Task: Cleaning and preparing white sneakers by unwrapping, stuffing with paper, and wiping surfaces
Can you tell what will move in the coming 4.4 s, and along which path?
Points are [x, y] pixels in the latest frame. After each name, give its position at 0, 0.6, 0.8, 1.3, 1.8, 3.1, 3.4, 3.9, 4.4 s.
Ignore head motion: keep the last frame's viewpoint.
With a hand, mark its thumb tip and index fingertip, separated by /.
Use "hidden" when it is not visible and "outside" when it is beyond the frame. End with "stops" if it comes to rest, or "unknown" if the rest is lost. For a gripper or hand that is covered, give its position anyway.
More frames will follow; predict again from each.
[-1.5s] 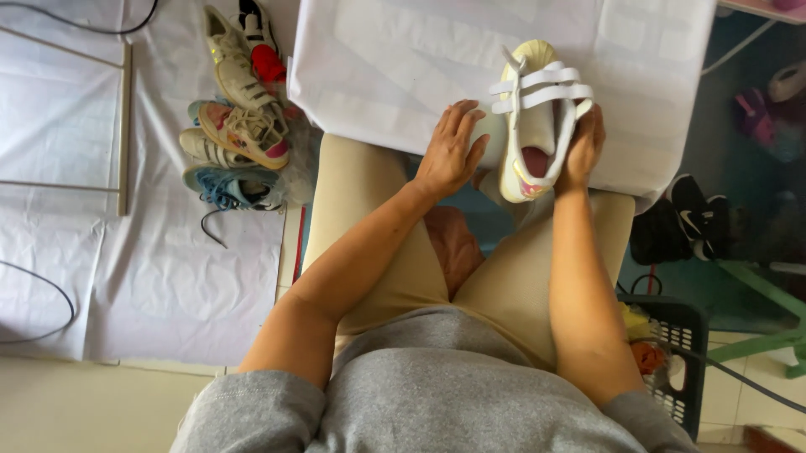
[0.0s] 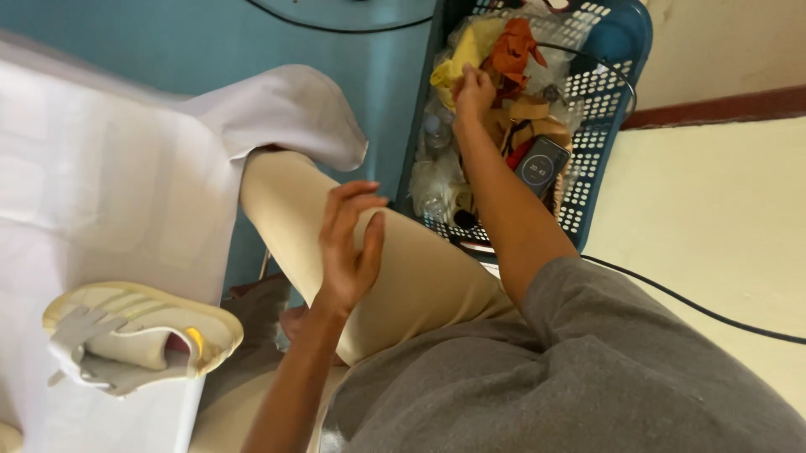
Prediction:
yellow cloth: [461, 60] [461, 60] [461, 60] [461, 60] [461, 60] [443, 76] [475, 88] [464, 87] [467, 90]
brown paper bag: [526, 126] [510, 125] [509, 126] [506, 119] [490, 153] [490, 176] stops
left hand: [371, 213]/[381, 206] [351, 169]/[361, 157] [352, 169]/[361, 157] [356, 166]/[364, 156] [358, 162]/[365, 153] [352, 157]/[363, 149] [340, 152]/[354, 142] [341, 148]/[357, 139] [343, 143]/[358, 133]
right hand: [466, 64]/[465, 70] [453, 132]/[453, 134] [454, 137]/[450, 139] [457, 104]/[456, 93] [488, 115]/[496, 104] [447, 82]/[453, 50] [470, 106]/[478, 94] [457, 98]/[466, 75] [439, 104]/[445, 93]

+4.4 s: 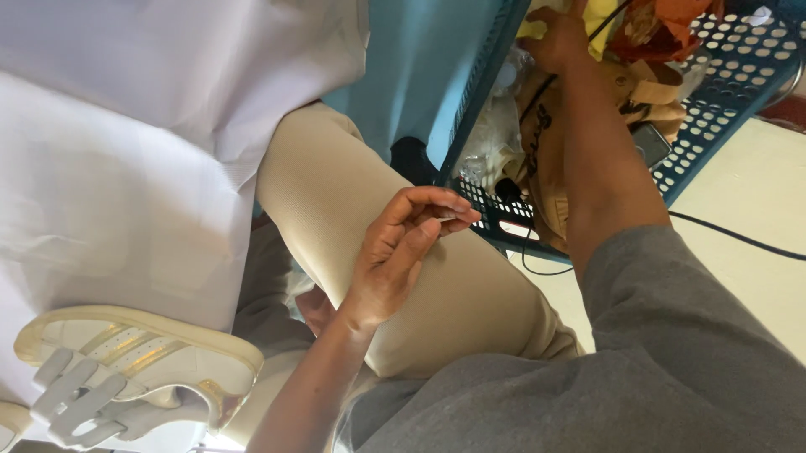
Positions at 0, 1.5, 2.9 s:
off-white cloth: hidden [648, 47] [629, 60]
left hand: [432, 225]/[454, 203] [415, 284]/[430, 262] [432, 244]/[455, 224]
right hand: [519, 40]/[531, 21] outside [563, 50]/[558, 36]

